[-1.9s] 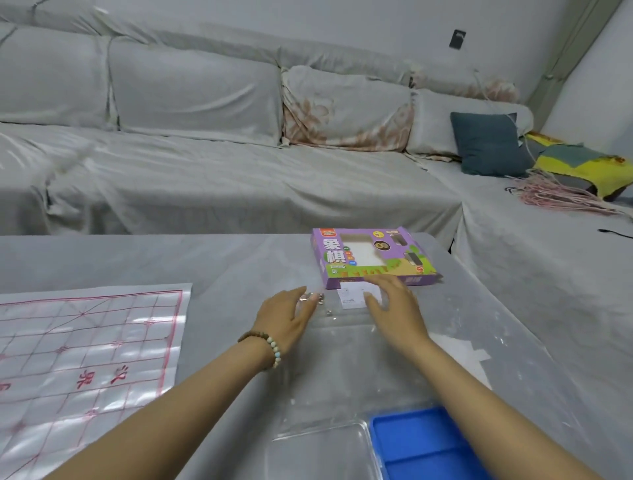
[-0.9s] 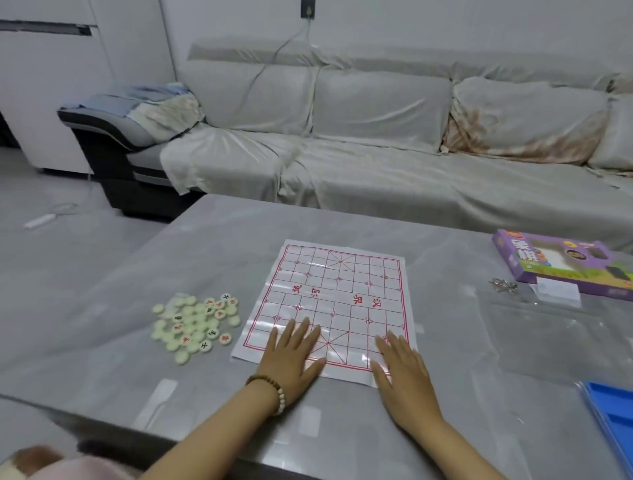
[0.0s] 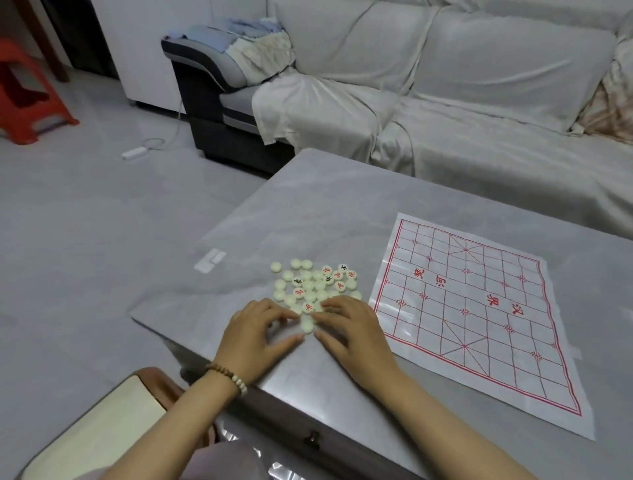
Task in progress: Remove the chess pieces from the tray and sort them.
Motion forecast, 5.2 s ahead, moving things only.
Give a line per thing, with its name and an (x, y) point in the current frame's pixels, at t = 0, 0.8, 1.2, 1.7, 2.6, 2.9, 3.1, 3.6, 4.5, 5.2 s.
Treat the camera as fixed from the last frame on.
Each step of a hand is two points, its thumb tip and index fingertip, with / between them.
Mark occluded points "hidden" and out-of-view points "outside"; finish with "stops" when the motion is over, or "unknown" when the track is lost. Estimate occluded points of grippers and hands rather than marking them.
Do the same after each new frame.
left hand: (307, 335)/(301, 319) (310, 324)/(299, 328) (303, 313)/(305, 301) (301, 309)/(292, 318) (299, 296)/(291, 300) (290, 295)/(281, 289) (285, 291)/(282, 279) (285, 291)/(282, 287) (276, 283)/(283, 271) (280, 288)/(280, 278)
right hand: (316, 330)/(312, 318) (317, 327)/(326, 326) (317, 311)/(320, 302) (313, 309)/(320, 299) (316, 288)/(322, 284) (317, 294)/(326, 295) (331, 287)/(335, 285) (328, 292)/(325, 286) (306, 295)/(298, 287) (305, 285)/(313, 288)

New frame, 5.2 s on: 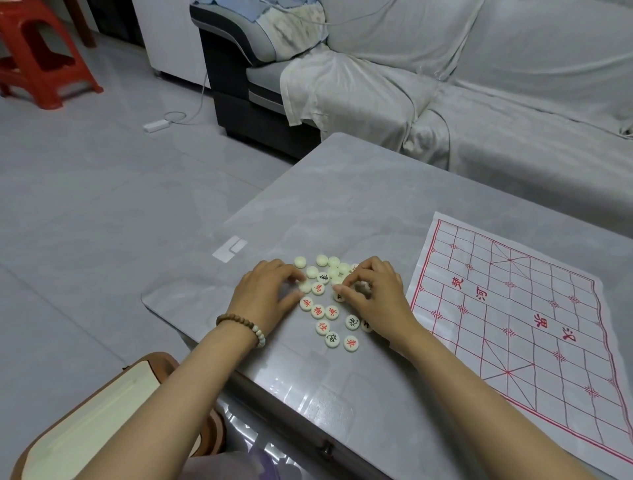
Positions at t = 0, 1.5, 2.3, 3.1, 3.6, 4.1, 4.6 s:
left hand: (304, 287)/(305, 275) (298, 265)/(304, 252) (317, 262)/(320, 259) (312, 253)/(309, 249) (333, 265)/(335, 260) (335, 255)/(330, 258) (328, 251)/(329, 249)
right hand: (332, 287)/(339, 290) (325, 258)/(321, 250) (335, 257)/(330, 255) (339, 235)/(342, 245) (350, 261)/(343, 260) (346, 250)/(352, 252) (344, 277)/(345, 268)

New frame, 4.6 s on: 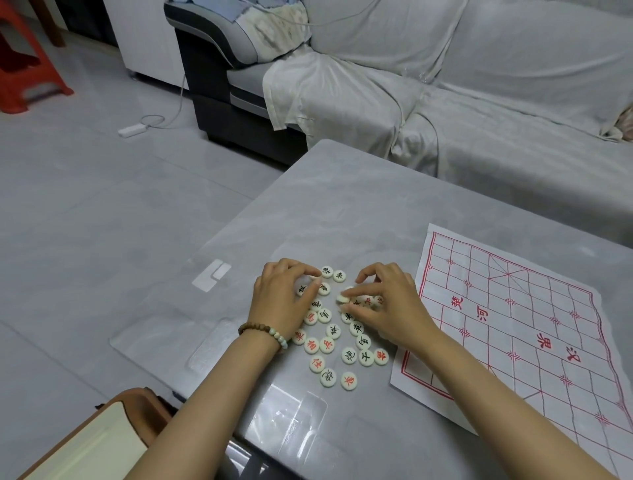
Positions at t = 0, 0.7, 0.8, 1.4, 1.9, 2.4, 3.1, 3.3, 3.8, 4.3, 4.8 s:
left hand: (320, 276)/(322, 272) (339, 310)/(345, 292) (347, 316)/(351, 293) (334, 302)/(334, 287) (326, 295)/(330, 278) (347, 318)/(353, 288) (362, 333)/(365, 303) (358, 320)/(357, 306) (321, 294)/(315, 266) (307, 287)/(306, 263) (294, 301)/(300, 272)
right hand: (339, 304)/(339, 293) (381, 310)/(382, 304) (379, 333)/(386, 321) (379, 316)/(383, 311) (374, 313)/(377, 304) (394, 300)/(382, 299) (415, 340)/(391, 298) (394, 293)/(388, 276) (358, 287)/(347, 264) (344, 267)/(342, 245) (337, 308)/(318, 286)

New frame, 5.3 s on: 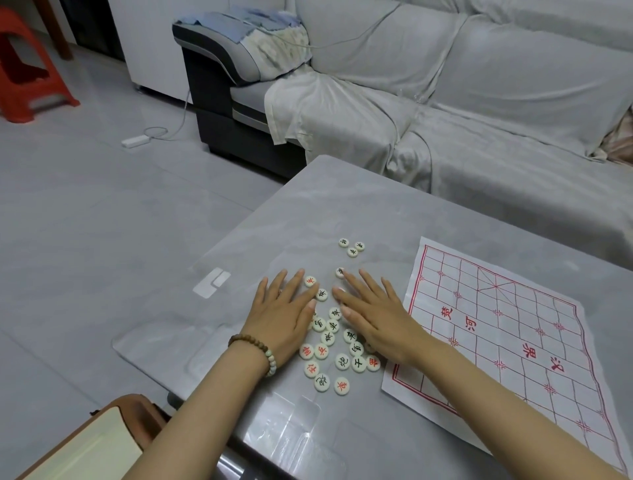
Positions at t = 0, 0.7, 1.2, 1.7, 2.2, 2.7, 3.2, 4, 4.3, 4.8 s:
round chess piece with red character: (311, 281) (311, 281) (311, 281) (311, 281) (311, 281) (311, 281) (291, 277) (302, 280) stops
left hand: (312, 296)/(318, 272) (292, 296)/(296, 273) (313, 302)/(319, 282) (308, 306)/(315, 290) (297, 303)/(304, 280) (298, 299)/(298, 273) (291, 296)/(288, 268) (352, 332)/(358, 303) (367, 399)/(373, 343) (346, 352)/(333, 300)
right hand: (343, 306)/(331, 283) (326, 292)/(309, 281) (344, 271)/(331, 259) (347, 337)/(338, 304) (322, 354)/(306, 313) (326, 278)/(328, 256) (319, 288)/(310, 267) (364, 278)/(355, 261) (376, 304)/(359, 278) (349, 328)/(344, 297)

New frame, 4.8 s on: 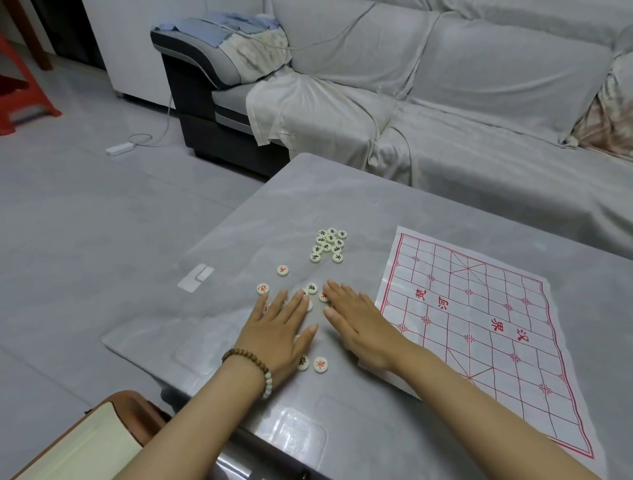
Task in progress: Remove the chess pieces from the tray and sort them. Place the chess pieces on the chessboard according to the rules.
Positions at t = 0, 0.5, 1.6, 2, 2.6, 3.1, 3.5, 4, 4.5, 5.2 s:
white chessboard sheet with red grid: (470, 321) (470, 321) (470, 321) (470, 321) (470, 321) (470, 321) (470, 321) (464, 343) stops
round chess piece with black character: (303, 362) (303, 362) (303, 362) (328, 266) stops
pair of red-character chess pieces: hidden hidden hidden hidden hidden hidden hidden hidden (321, 304) (326, 329)
left hand: (319, 330)/(311, 287) (263, 274)/(269, 251) (267, 305)/(271, 279) (278, 296)/(273, 269) (271, 271)/(270, 254) (305, 372)/(283, 277) (337, 319)/(304, 255) (338, 302)/(315, 261) (287, 326)/(278, 291) (291, 333)/(287, 322)
right hand: (327, 312)/(323, 284) (306, 312)/(299, 283) (296, 372)/(301, 351) (325, 264)/(333, 259) (295, 317)/(313, 275) (340, 257)/(327, 250) (370, 294)/(358, 277) (388, 362)/(388, 319) (311, 312)/(303, 291) (321, 332)/(316, 323)

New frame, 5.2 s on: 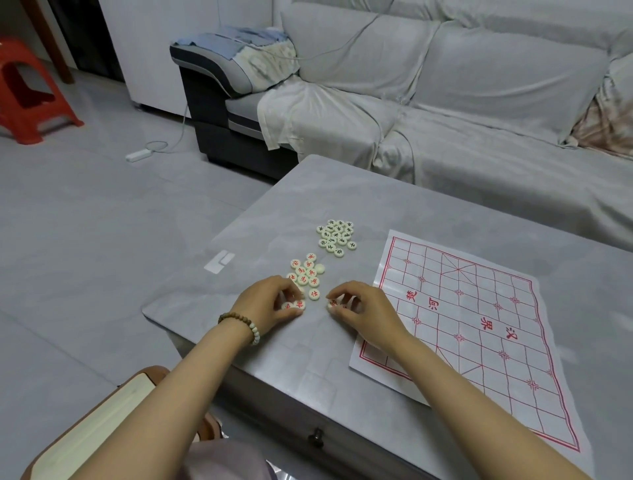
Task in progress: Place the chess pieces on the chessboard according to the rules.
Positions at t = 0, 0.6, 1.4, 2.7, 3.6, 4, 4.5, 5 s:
pair of red-character chess pieces: (294, 305) (379, 312) hidden hidden (403, 336) (403, 336) hidden hidden
pair of red-character chess pieces: (334, 305) (445, 330) hidden hidden (453, 343) stops
left hand: (304, 308)/(300, 298) (388, 319)/(387, 305) (316, 308)/(309, 268) (309, 297)/(306, 287) (431, 314)/(429, 301) (382, 282)/(379, 265) (300, 290)/(294, 261) (308, 302)/(304, 284)
right hand: (330, 306)/(326, 298) (430, 332)/(428, 321) (338, 277)/(328, 260) (318, 301)/(314, 287) (443, 334)/(442, 323) (413, 308)/(413, 292) (310, 287)/(311, 246) (323, 299)/(314, 283)

